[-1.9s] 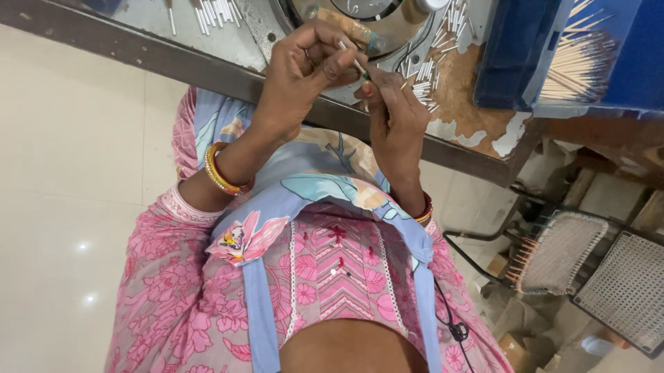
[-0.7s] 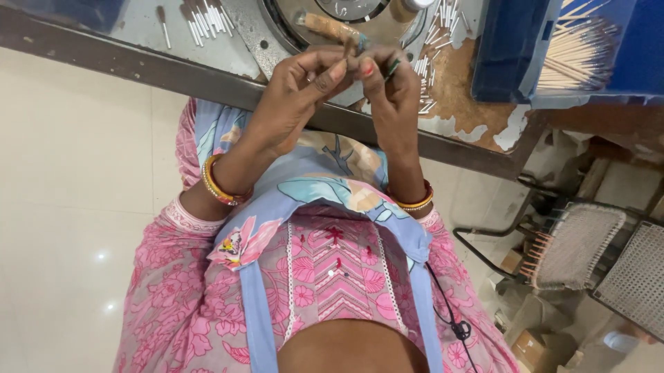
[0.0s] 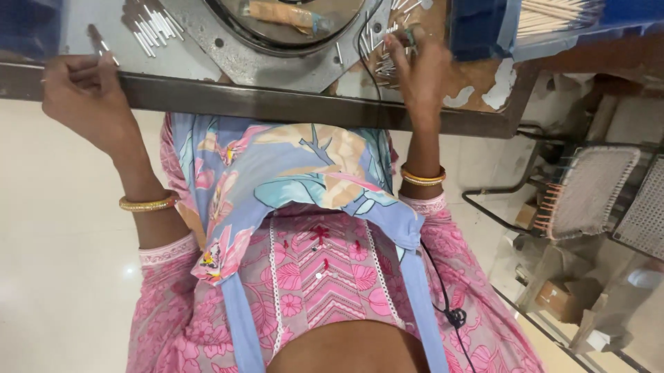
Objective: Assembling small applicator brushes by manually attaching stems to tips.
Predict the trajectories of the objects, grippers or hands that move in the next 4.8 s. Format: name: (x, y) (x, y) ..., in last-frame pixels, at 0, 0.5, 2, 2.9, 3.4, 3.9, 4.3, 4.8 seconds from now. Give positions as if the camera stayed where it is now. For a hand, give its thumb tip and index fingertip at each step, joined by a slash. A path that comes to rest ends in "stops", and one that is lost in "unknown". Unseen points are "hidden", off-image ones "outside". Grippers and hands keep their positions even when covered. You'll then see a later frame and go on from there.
small green-handled poking tool: (409, 41) (413, 29) (315, 60) (358, 36) (336, 64) (426, 24) (382, 21) (387, 16)
small brush with silver tube stem: (102, 47) hidden (116, 33) stops
small brush with silver tube stem: hidden hidden (287, 40) (304, 49) (296, 43) (100, 49) (120, 34) (106, 39)
left hand: (109, 54)/(94, 62) (178, 39)/(165, 36) (295, 49)/(287, 43) (303, 70)/(311, 57) (294, 54)/(302, 47) (113, 50)/(99, 61) (124, 40)/(107, 42) (235, 41)/(227, 33)
right hand: (388, 37)/(398, 37) (396, 28)/(404, 24) (320, 75)/(316, 61) (319, 45)/(318, 45) (310, 69)/(308, 61) (402, 27)/(410, 20) (378, 26)/(390, 22) (377, 22)/(388, 17)

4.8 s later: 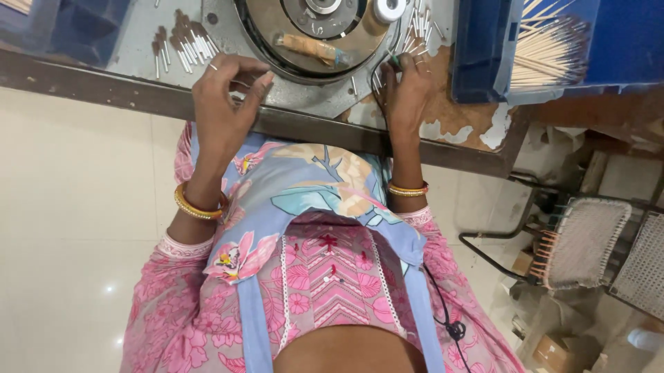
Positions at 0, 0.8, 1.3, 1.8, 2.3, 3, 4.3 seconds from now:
small green-handled poking tool: (394, 62) (379, 74) (373, 95) (365, 97) (328, 90) (356, 88) (344, 86)
small brush with silver tube stem: hidden hidden (336, 85) (324, 85) (307, 69) (313, 77) (318, 77)
left hand: (266, 73)/(259, 66) (274, 83)/(267, 77) (324, 88)/(329, 75) (319, 83)/(323, 81) (298, 67)/(301, 66) (304, 78)/(310, 68) (313, 82)/(315, 78)
right hand: (386, 66)/(396, 63) (379, 82)/(390, 76) (351, 93)/(355, 89) (337, 96)/(345, 85) (337, 103)/(332, 90) (350, 93)/(347, 87) (327, 95)/(322, 91)

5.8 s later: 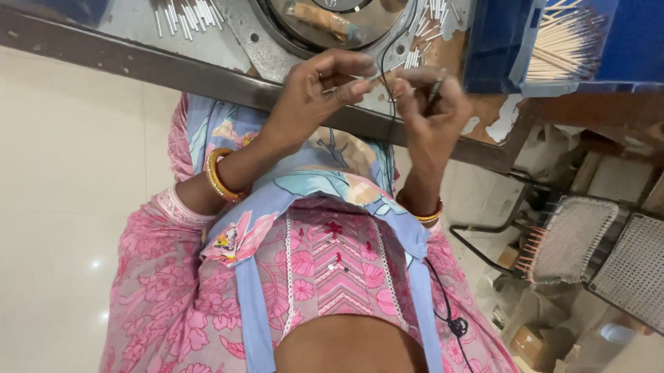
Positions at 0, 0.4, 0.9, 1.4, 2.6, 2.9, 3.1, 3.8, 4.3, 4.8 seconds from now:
small green-handled poking tool: (436, 89) (401, 103) (356, 83) (349, 86) (393, 79) (370, 88) (465, 57) (410, 86) (397, 96) (356, 80)
small brush with silver tube stem: (378, 77) (350, 79) (328, 57) (329, 65) (348, 66) (339, 66) (258, 21) (202, 19) (158, 17) (158, 17)
small brush with silver tube stem: hidden hidden hidden hidden hidden hidden hidden (383, 71) (349, 66) (335, 60)
left hand: (359, 92)/(365, 67) (343, 78)/(348, 73) (321, 56)/(326, 54) (328, 65)/(328, 61) (331, 77)/(343, 73) (330, 70)/(331, 66) (256, 39)/(241, 36) (273, 62)/(268, 48) (339, 67)/(353, 62) (327, 56)/(334, 57)
right hand: (399, 80)/(403, 77) (357, 94)/(372, 90) (361, 97)/(358, 80) (355, 94)/(350, 72) (364, 71)/(357, 69) (345, 83)/(345, 91) (432, 52)/(437, 49) (381, 79)/(388, 78) (361, 84)/(370, 74) (362, 89)/(357, 66)

